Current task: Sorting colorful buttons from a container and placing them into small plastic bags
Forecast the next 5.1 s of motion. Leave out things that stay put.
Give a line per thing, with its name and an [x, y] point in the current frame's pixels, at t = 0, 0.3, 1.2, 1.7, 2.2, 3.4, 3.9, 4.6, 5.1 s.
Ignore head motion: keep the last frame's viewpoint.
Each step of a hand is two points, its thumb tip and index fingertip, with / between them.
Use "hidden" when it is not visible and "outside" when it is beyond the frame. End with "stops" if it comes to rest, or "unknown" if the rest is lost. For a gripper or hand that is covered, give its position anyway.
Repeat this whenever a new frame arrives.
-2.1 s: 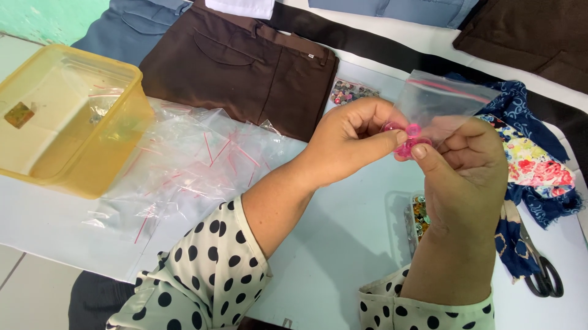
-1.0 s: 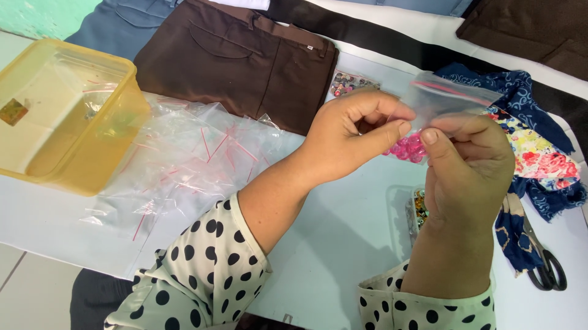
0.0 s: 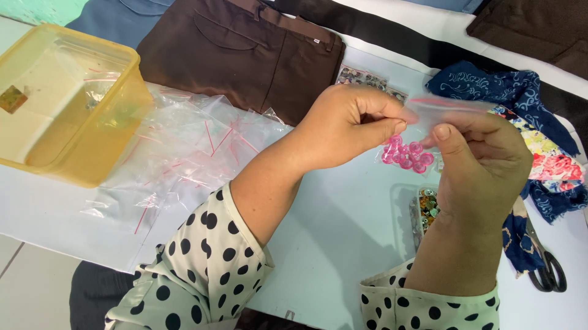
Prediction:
small zip bag of pink buttons: [423, 136] [417, 139] [419, 145] [419, 142] [427, 130] [434, 137] [373, 160] [181, 37] [140, 83]
left hand: [400, 126]/[409, 123] [401, 129]/[416, 122] [407, 122]/[404, 135] [408, 118]/[412, 129] [412, 137]/[418, 120] [395, 131]/[404, 124] [365, 128]/[354, 123] [83, 8]/outside [43, 61]/[38, 40]
right hand: [437, 130]/[442, 124] [434, 132]/[439, 129] [454, 129]/[459, 125] [459, 124]/[465, 125] [426, 140]/[434, 133] [460, 136]/[461, 135] unknown

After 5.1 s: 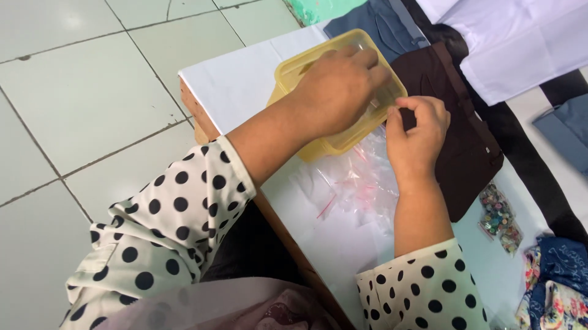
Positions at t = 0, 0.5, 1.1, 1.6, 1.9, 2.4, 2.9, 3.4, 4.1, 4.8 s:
small zip bag of pink buttons: [382, 130] [326, 125] stops
left hand: [372, 96]/[382, 84] [428, 292]/[439, 281] outside outside outside outside outside outside outside outside
right hand: [393, 112]/[398, 107] [423, 281]/[425, 279] outside outside outside outside outside outside outside outside

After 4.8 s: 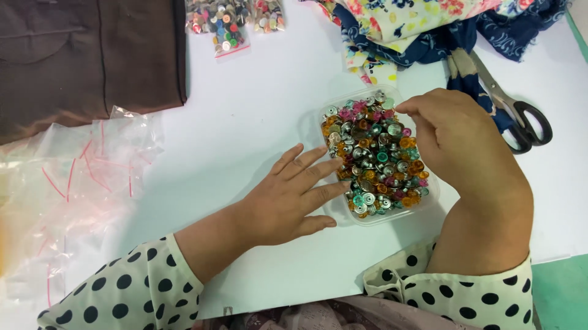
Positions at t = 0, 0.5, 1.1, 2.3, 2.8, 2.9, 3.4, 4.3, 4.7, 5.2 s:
left hand: [333, 222]/[344, 186] [367, 146]/[366, 136] [356, 148]/[364, 138] [228, 230]/[225, 234] [223, 192]/[221, 195] [219, 190]/[218, 195] [226, 197]/[222, 187] [323, 188]/[325, 178] [347, 155]/[356, 144] [349, 143]/[349, 150]
right hand: [419, 114]/[398, 109] [394, 136]/[383, 133] [410, 110]/[407, 106] [253, 262]/[244, 262] [231, 190]/[227, 191] [232, 188]/[226, 190] [234, 184]/[227, 183] [390, 127]/[382, 120] [393, 122]/[388, 114] [380, 123]/[384, 123]

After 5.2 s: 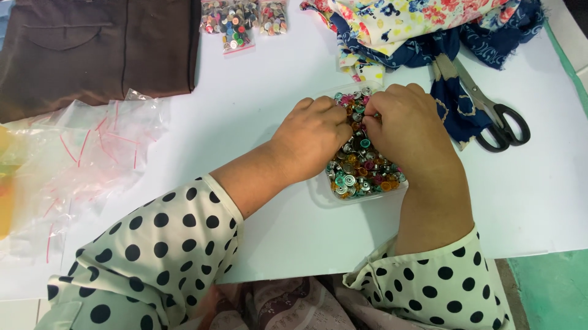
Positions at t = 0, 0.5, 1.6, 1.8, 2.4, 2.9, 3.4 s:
silver button: hidden hidden [224, 184] [226, 186] [213, 178] hidden hidden
left hand: [338, 132]/[338, 138] [329, 157]/[322, 156] [227, 196]/[216, 174] [231, 192]/[218, 177] [223, 183]/[216, 166] [318, 137]/[323, 133] [328, 131]/[329, 123]
right hand: [368, 117]/[372, 117] [336, 105]/[343, 105] [233, 172]/[230, 158] [226, 182]/[217, 159] [228, 179]/[227, 170] [373, 118]/[369, 114] [366, 133]/[367, 126]

